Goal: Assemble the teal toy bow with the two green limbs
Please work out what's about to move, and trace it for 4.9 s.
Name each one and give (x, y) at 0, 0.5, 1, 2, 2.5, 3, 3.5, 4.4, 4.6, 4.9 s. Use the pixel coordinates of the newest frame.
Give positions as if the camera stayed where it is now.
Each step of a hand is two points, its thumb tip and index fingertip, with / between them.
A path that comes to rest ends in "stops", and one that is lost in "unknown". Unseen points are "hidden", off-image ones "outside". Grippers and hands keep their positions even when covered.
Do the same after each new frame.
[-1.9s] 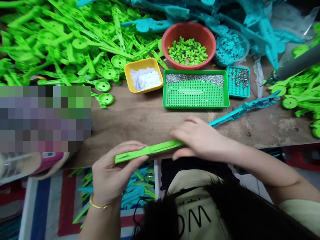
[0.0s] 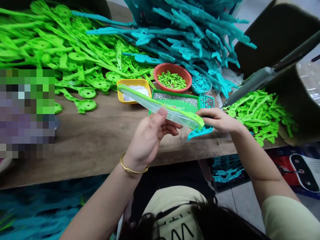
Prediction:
teal toy bow body: (213, 124) (204, 132) (197, 138) (187, 147) (186, 146) (184, 146) (190, 145) (207, 142) (210, 140) (206, 145)
green limb with translucent blade fitted: (162, 111) (146, 139) (144, 139) (140, 140) (142, 133) stops
green limb half shell: (244, 109) (244, 109) (244, 109) (244, 109) (244, 109) (244, 109) (244, 109) (259, 119) (246, 119) (239, 140)
left hand: (164, 108)/(176, 118) (104, 124)/(121, 131) unknown
right hand: (197, 120)/(192, 122) (175, 138)/(170, 137) (209, 117)/(208, 119) (198, 127)/(201, 129) (263, 114)/(258, 117) outside/(316, 127) (287, 169)/(276, 167) (235, 160)/(232, 159) (235, 158)/(233, 156) (235, 156)/(232, 154)

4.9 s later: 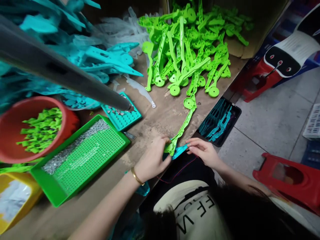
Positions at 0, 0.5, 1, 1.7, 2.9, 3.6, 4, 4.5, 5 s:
teal toy bow body: (141, 185) (119, 202) (112, 208) (115, 202) (116, 195) (95, 214) stops
green limb half shell: (184, 127) (167, 136) (158, 140) (161, 139) (161, 141) (153, 145) (155, 141) stops
left hand: (168, 155)/(172, 145) (160, 160)/(162, 145) (163, 161)/(161, 147) (161, 159)/(162, 148) (161, 159)/(165, 147) (166, 139)/(168, 136) (165, 137)/(169, 137) (166, 136)/(170, 133) (167, 137)/(171, 135)
right hand: (190, 149)/(188, 147) (179, 156)/(179, 154) (180, 157)/(180, 155) (182, 107)/(181, 108) (182, 158)/(182, 157) (166, 137)/(165, 134) (169, 132)/(166, 129) (168, 133)/(169, 131) (170, 133)/(171, 131)

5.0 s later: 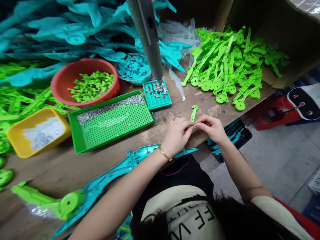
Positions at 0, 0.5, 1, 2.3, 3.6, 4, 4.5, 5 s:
left hand: (192, 127)/(195, 127) (187, 129)/(191, 126) (189, 130)/(191, 129) (186, 130)/(190, 122) (182, 138)/(184, 138) (183, 142)/(186, 137) (181, 142)/(185, 137) (180, 140)/(182, 138)
right hand: (197, 124)/(196, 124) (194, 115)/(193, 116) (194, 116)/(193, 118) (193, 128)/(189, 127) (187, 135)/(187, 136) (187, 135)/(187, 137) (186, 135)/(185, 131) (188, 129)/(186, 129)

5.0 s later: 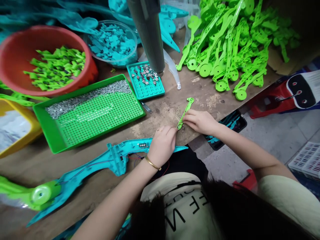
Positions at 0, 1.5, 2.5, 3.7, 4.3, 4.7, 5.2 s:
teal toy bow body: (116, 158) (116, 158) (116, 158) (106, 171) (102, 171) (101, 169) (92, 171)
left hand: (175, 134)/(178, 132) (178, 133)/(183, 121) (172, 138)/(169, 138) (160, 144)/(162, 141) (160, 148)/(162, 146) (151, 147)/(159, 142) (150, 143)/(154, 140)
right hand: (184, 122)/(182, 122) (188, 122)/(183, 118) (183, 130)/(178, 127) (172, 134)/(173, 130) (172, 135)/(173, 131) (172, 134)/(172, 131) (158, 156)/(156, 143)

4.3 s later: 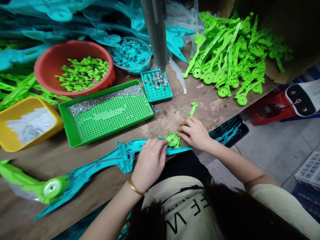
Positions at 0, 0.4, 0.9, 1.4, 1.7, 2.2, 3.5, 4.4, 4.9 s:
teal toy bow body: (124, 156) (123, 155) (121, 156) (120, 155) (119, 155) (117, 157) (120, 158) (120, 160) (120, 161)
translucent plastic blade: (179, 75) (179, 75) (179, 75) (179, 75) (179, 75) (179, 75) (190, 77) (209, 105) (203, 115)
left hand: (167, 146)/(169, 145) (159, 145)/(166, 142) (157, 142)/(161, 140) (157, 141)/(161, 140) (146, 143)/(155, 141) (144, 143)/(156, 145) (158, 148)/(164, 138) (178, 150)/(172, 137) (178, 151)/(172, 138)
right hand: (178, 135)/(179, 132) (178, 135)/(178, 132) (165, 153)/(163, 142) (163, 151)/(163, 139) (163, 152)/(163, 140) (155, 154)/(156, 143) (202, 78)/(203, 74) (199, 110)/(207, 106) (204, 110)/(202, 110)

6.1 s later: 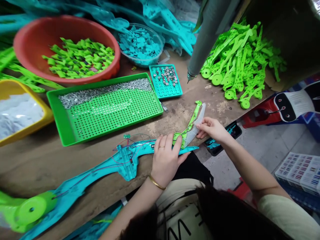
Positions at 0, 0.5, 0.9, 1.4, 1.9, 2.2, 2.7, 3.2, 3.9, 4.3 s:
right hand: (194, 125)/(198, 126) (193, 124)/(198, 127) (195, 125)/(200, 128) (193, 126)/(200, 128) (192, 125)/(202, 130) (196, 101)/(200, 101) (211, 85)/(215, 82) (228, 74)/(233, 69) (206, 77)/(204, 64) (207, 77)/(203, 70)

